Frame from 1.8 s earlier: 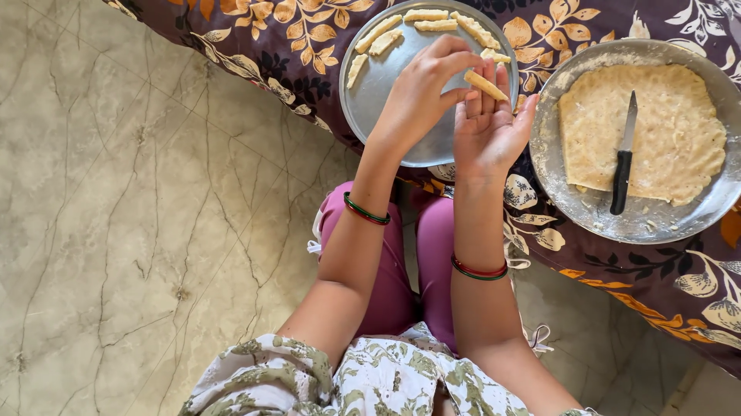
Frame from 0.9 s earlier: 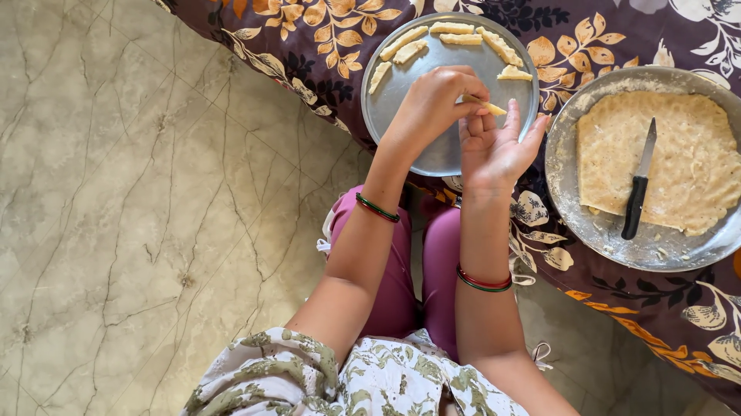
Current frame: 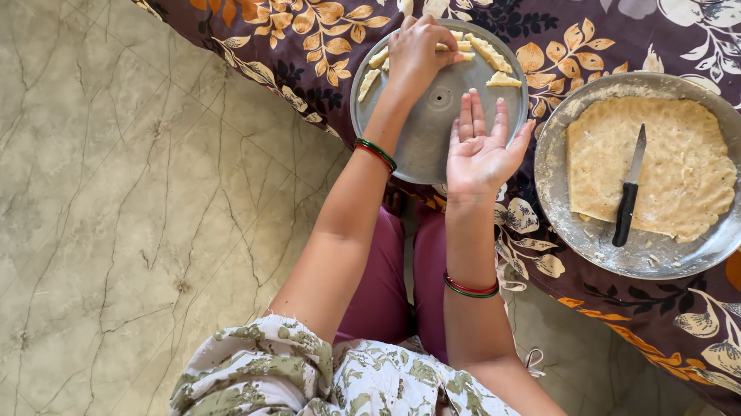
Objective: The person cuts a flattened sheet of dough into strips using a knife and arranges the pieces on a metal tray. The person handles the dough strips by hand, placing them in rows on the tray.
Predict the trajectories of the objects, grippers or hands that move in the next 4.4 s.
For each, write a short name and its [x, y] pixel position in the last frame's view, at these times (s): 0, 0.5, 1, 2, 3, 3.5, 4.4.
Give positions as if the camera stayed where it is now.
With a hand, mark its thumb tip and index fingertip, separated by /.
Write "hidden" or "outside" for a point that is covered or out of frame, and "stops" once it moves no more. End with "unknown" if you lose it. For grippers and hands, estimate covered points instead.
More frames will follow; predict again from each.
black-handled knife: [630, 185] [630, 185] [630, 185] [630, 185] [627, 203] [588, 183] [576, 187]
right hand: [533, 125]/[501, 97] [526, 125]/[494, 96] [526, 125]/[493, 96] [587, 152]/[591, 130] [623, 231]/[636, 251] [592, 217]/[603, 221] [578, 219]/[591, 224]

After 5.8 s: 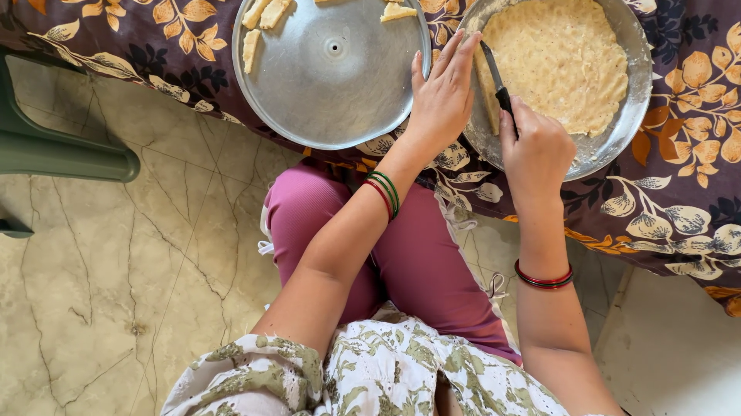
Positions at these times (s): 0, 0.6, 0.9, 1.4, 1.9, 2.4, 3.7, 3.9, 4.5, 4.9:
black-handled knife: [501, 92] [500, 92] [498, 94] [503, 105] [507, 118] [508, 127] [524, 156] [524, 161] [548, 180] [511, 81]
right hand: [504, 113]/[513, 100] [503, 114]/[509, 96] [499, 114]/[506, 99] [503, 126]/[510, 108] [508, 137]/[514, 118] [510, 146]/[516, 126] [525, 176]/[531, 156] [526, 181]/[532, 162] [554, 196]/[561, 178] [517, 101]/[521, 84]

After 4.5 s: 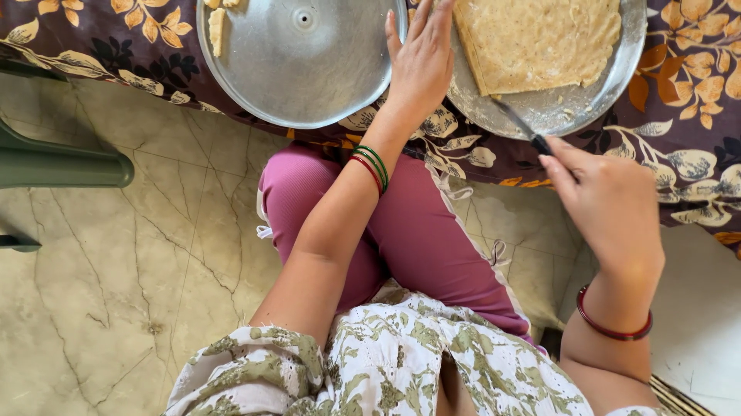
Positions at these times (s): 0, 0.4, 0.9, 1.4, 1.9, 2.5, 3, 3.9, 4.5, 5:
black-handled knife: [536, 140] [490, 39] [484, 43] [484, 48] [487, 53] [492, 71] [501, 88] [517, 121] [524, 136] [592, 70]
left hand: [440, 41]/outside [438, 42]/outside [439, 42]/outside [438, 44]/outside [440, 43]/outside [440, 43]/outside [443, 40]/outside [446, 45]/outside [446, 45]/outside [455, 59]/[461, 11]
right hand: [544, 155]/[551, 136] [498, 60]/[502, 41] [492, 62]/[495, 43] [490, 64]/[493, 47] [491, 70]/[493, 55] [496, 89]/[498, 72] [504, 108]/[508, 88] [522, 140]/[525, 120] [530, 156]/[533, 135] [595, 100]/[598, 77]

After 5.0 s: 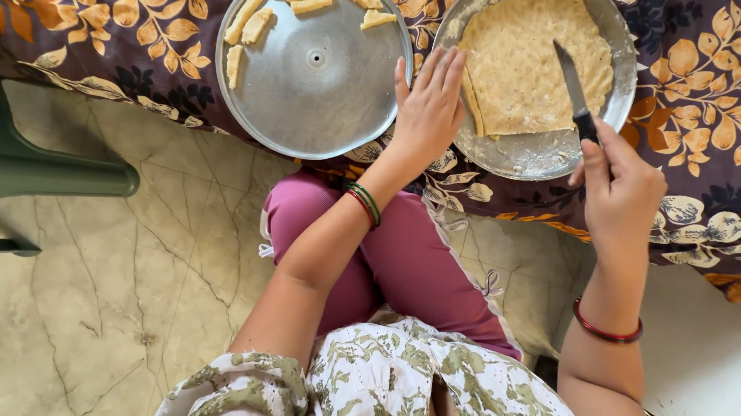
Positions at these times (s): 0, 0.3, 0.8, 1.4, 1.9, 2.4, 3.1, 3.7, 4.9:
black-handled knife: [582, 117] [527, 119] [499, 118] [491, 103] [492, 98] [489, 97] [494, 99] [503, 126] [517, 157]
left hand: [453, 95]/[459, 53] [446, 90]/[450, 49] [444, 88]/[447, 47] [445, 91]/[443, 46] [446, 91]/[442, 47] [447, 92]/[442, 48] [448, 93]/[443, 46] [445, 89]/[449, 49] [446, 87]/[448, 52]
right hand: [585, 145]/[588, 123] [539, 135]/[541, 120] [506, 135]/[509, 118] [500, 120]/[503, 105] [498, 112]/[501, 98] [496, 111]/[499, 95] [500, 114]/[503, 98] [512, 140]/[514, 125] [530, 171]/[532, 154]

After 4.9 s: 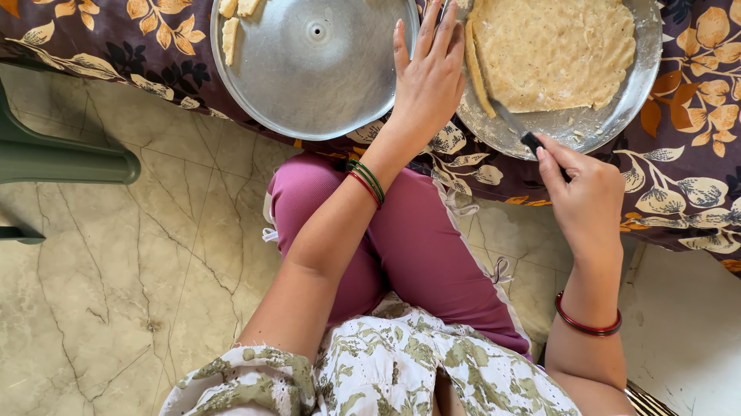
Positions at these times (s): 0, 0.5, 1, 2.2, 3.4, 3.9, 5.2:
black-handled knife: [528, 138] [537, 141] [534, 156] [613, 83] [513, 27] [525, 24] [534, 58]
long dough strip: [475, 70] [474, 76] [475, 78] [473, 87] [493, 30] [494, 35] [501, 58]
left hand: [454, 64]/[456, 26] [453, 64]/[456, 26] [455, 64]/[457, 26] [471, 51]/[480, 30] [463, 26]/outside [469, 37]/[467, 4] [515, 36]/outside
right hand: [542, 153]/[545, 135] [553, 154]/[553, 137] [555, 169]/[555, 151] [620, 83]/[612, 75] [488, 50]/[520, 36] [493, 48]/[521, 42] [486, 87]/[525, 79]

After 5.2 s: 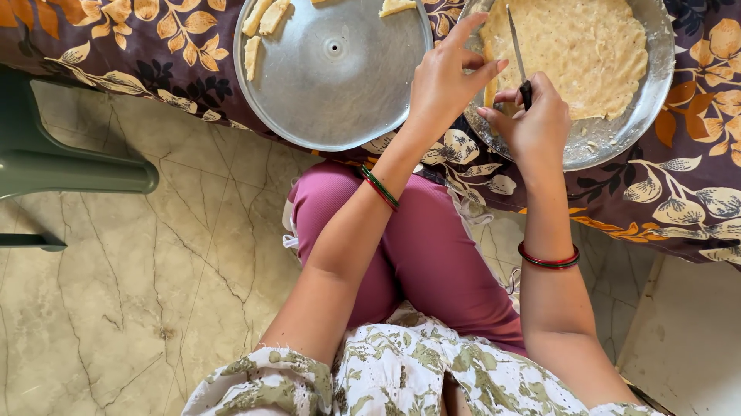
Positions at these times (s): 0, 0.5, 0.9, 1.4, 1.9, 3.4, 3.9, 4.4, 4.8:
black-handled knife: [524, 84] [524, 47] [378, 14] outside [395, 61] [381, 72] [386, 76] [406, 79] [391, 3]
long dough strip: [491, 86] [471, 52] [359, 54] [341, 36] [351, 39] [356, 39] [358, 38] [358, 37] [349, 36]
left hand: [504, 64]/[483, 16] [471, 39]/[436, 14] [349, 51]/[339, 49] [330, 55]/[320, 49] [344, 59]/[330, 43] [350, 55]/[341, 46] [352, 51]/[341, 46] [337, 47]/[327, 41] [321, 57]/[315, 49]
right hand: [478, 110]/[516, 104] [480, 83]/[517, 70] [379, 54]/[384, 25] [363, 47]/[371, 13] [398, 74]/[400, 56] [387, 82]/[380, 61] [390, 86]/[387, 67] [411, 90]/[411, 74] [393, 16]/[392, 1]

